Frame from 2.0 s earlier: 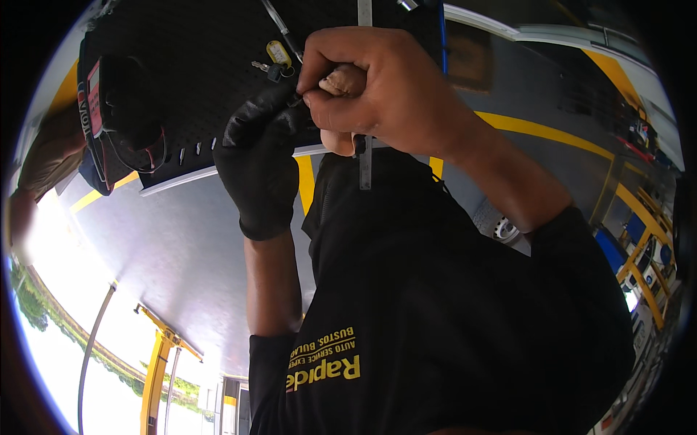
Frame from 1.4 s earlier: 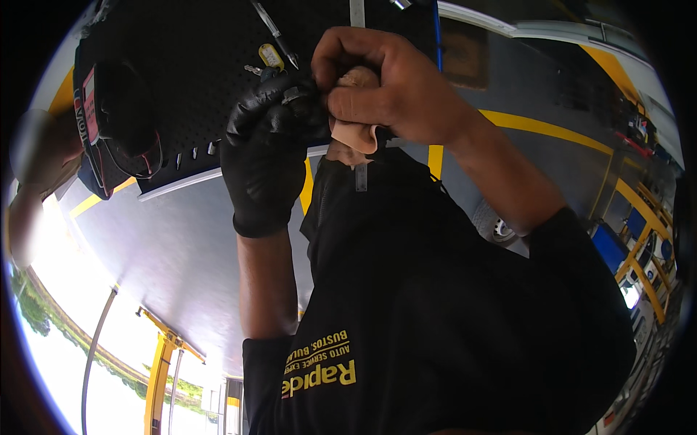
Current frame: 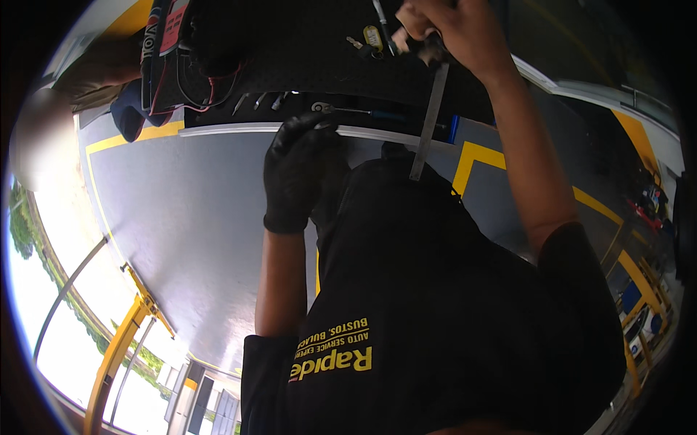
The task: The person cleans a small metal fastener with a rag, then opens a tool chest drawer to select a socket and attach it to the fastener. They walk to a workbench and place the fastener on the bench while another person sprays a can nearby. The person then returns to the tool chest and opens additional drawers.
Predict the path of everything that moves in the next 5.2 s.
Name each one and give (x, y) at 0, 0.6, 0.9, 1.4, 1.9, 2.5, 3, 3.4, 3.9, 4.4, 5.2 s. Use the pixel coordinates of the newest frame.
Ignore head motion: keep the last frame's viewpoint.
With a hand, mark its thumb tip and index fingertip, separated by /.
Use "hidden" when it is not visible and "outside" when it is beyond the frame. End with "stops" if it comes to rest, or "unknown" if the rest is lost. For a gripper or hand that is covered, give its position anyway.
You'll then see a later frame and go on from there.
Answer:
small threaded metal plug bolt: hidden hidden hidden hidden hidden (259, 166) (262, 135) (254, 134) (252, 138) (246, 138) (253, 133)
blue tool chest drawer with sockets: (318, 113) (309, 118) (315, 134) (305, 149) stops
left hand: (313, 136)/(319, 115) (223, 171)/(230, 157) (242, 165)/(246, 151) (250, 211)/(253, 201) (241, 209)/(246, 199) (276, 174)/(281, 157) (252, 138)/(265, 117) (251, 132)/(262, 118) (243, 140)/(257, 119) (240, 144)/(249, 121) (250, 138)/(261, 122)
right hand: (405, 3)/(399, 0) (323, 139)/(338, 120) (331, 164)/(341, 158) (378, 182)/(386, 177) (380, 189)/(383, 184) (424, 149)/(429, 145) (466, 134)/(471, 122) (408, 98)/(416, 89) (376, 110)/(380, 100) (363, 104)/(376, 93) (323, 96)/(325, 87)

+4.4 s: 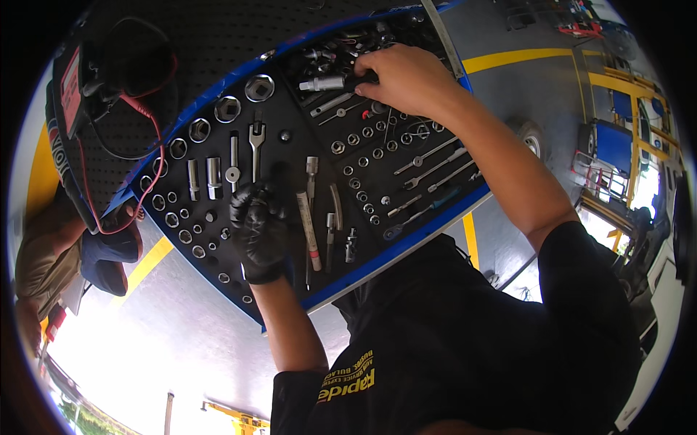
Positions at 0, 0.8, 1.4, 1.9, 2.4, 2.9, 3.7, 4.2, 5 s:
small threaded metal plug bolt: (259, 207) (264, 196) (258, 187) (260, 181) (258, 187) (266, 185) (270, 187) (269, 187) (276, 185)
thin flat metal scraper tool: hidden hidden (296, 126) (284, 187) (281, 191) (282, 191) (296, 191) stops
left hand: (257, 218)/(247, 186) (267, 202)/(263, 177) (243, 207)/(254, 169) (249, 209)/(253, 173) (247, 205)/(255, 178) (268, 203)/(260, 180) (260, 209)/(259, 178) (258, 205)/(259, 176) (266, 201)/(264, 177)
right hand: (362, 86)/(364, 69) (317, 101)/(312, 90) (300, 120)/(289, 120) (282, 196)/(278, 190) (279, 199)/(276, 195) (280, 202)/(278, 196) (290, 200)/(285, 196) stops

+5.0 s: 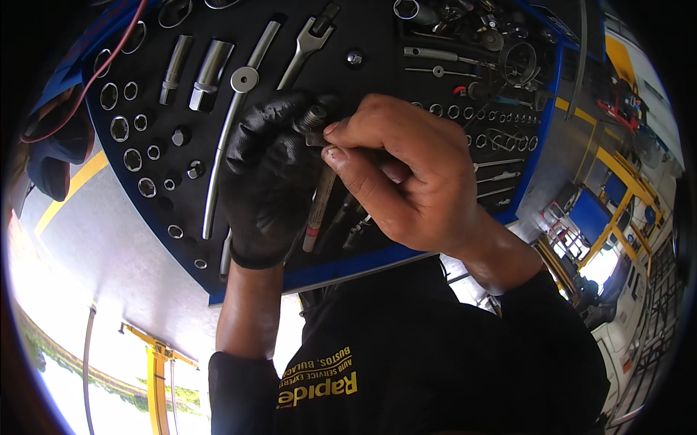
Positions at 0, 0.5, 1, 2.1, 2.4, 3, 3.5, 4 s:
left hand: (287, 141)/(295, 101) (287, 142)/(300, 103) (294, 141)/(298, 99) (287, 143)/(292, 100) (293, 145)/(297, 105) (304, 143)/(306, 113) (301, 146)/(305, 104) (310, 143)/(303, 113)
right hand: (337, 155)/(333, 146) (348, 154)/(353, 149) (336, 150)/(336, 141) (341, 157)/(341, 145) (340, 154)/(341, 142) (334, 154)/(335, 144) (344, 156)/(346, 146) (336, 145)/(336, 142)

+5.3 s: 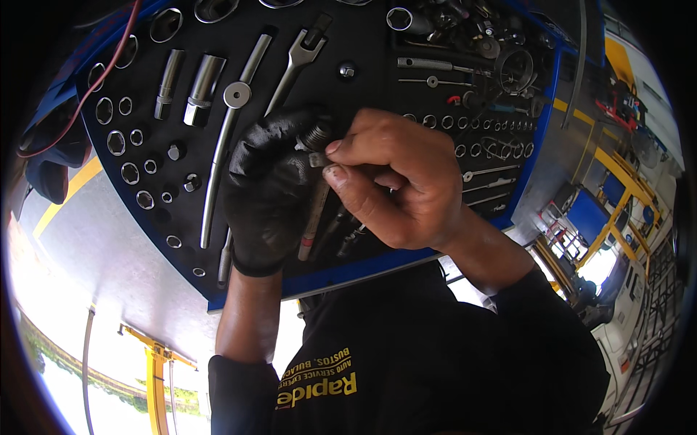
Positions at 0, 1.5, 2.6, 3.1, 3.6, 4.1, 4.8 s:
small threaded metal plug bolt: (314, 138) (311, 141) (313, 152) (314, 147) (314, 149) (318, 157) (319, 140)
thin flat metal scraper tool: (348, 164) (346, 171) (385, 153) (360, 151) (374, 147) (366, 148) (363, 139)
left hand: (298, 159)/(292, 117) (303, 159)/(297, 123) (299, 164)/(294, 128) (303, 159)/(305, 132) (291, 158)/(297, 121) (294, 156)/(304, 128) (296, 150)/(307, 120)
right hand: (335, 170)/(337, 163) (337, 174)/(333, 168) (351, 171)/(356, 143) (332, 175)/(349, 143) (351, 170)/(356, 135) (351, 166)/(354, 137) (338, 167)/(344, 130)

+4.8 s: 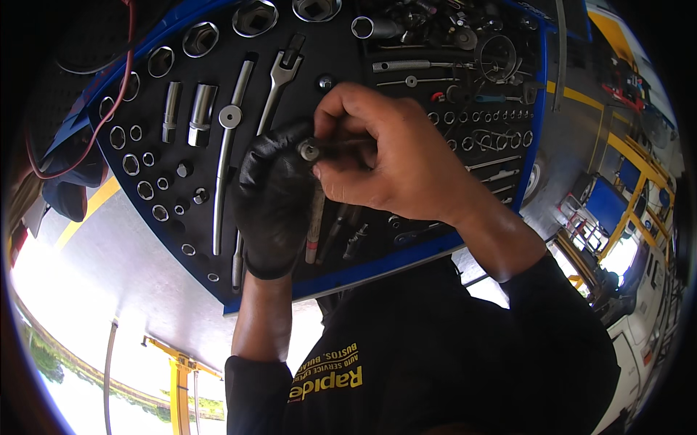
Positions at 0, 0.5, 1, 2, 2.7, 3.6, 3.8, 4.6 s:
small threaded metal plug bolt: (309, 150) (311, 154) (278, 147) hidden (536, 230) (521, 412) (525, 410) hidden
tan and dark patchwork rag: hidden hidden hidden hidden hidden outside outside (539, 405)
thin flat metal scraper tool: (346, 145) (347, 144) (453, 38) hidden hidden hidden hidden hidden
left hand: (288, 161)/(298, 132) (287, 160)/(300, 133) (288, 160)/(300, 130) (484, 275)/(513, 253) unknown
right hand: (326, 172)/(328, 139) (331, 161)/(323, 138) (430, 50)/(425, 27) (513, 293)/(539, 280) (540, 237)/(538, 219) (521, 413)/(541, 405) (533, 411)/(534, 402) (531, 325)/(549, 319)

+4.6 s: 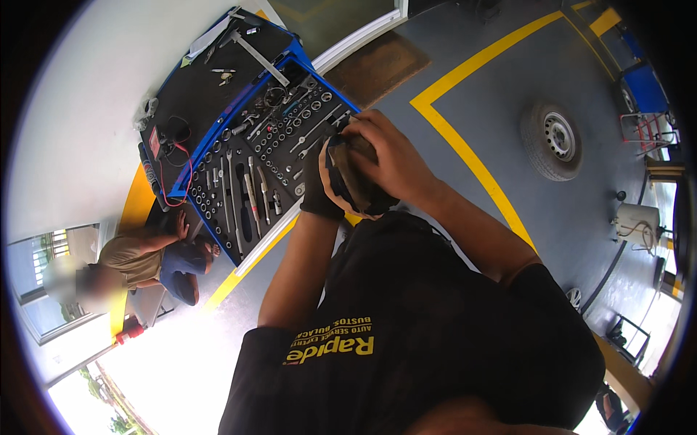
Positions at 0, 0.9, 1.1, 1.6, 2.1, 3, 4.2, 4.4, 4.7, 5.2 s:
small threaded metal plug bolt: hidden (321, 147) (333, 144) (364, 138) (356, 133) hidden hidden hidden hidden hidden
tan and dark patchwork rag: (351, 177) (348, 152) (365, 154) (415, 160) (415, 163) (282, 75) (609, 230) (617, 264) (611, 331) (596, 397)
left hand: (373, 165)/(366, 132) (326, 160)/(318, 135) (335, 155)/(326, 130) (353, 148)/(351, 120) (348, 136)/(356, 116) (333, 80)/(343, 76) (592, 230)/(593, 226) (606, 267)/(602, 266) (603, 332)/(600, 337) (592, 392)/(589, 393)
right hand: (352, 154)/(350, 132) (370, 146)/(348, 106) (366, 150)/(347, 117) (371, 134)/(369, 124) (367, 144)/(369, 127) (338, 83)/(344, 87) (603, 226)/(600, 228) (608, 269)/(605, 271) (599, 336)/(597, 337) (589, 393)/(587, 393)

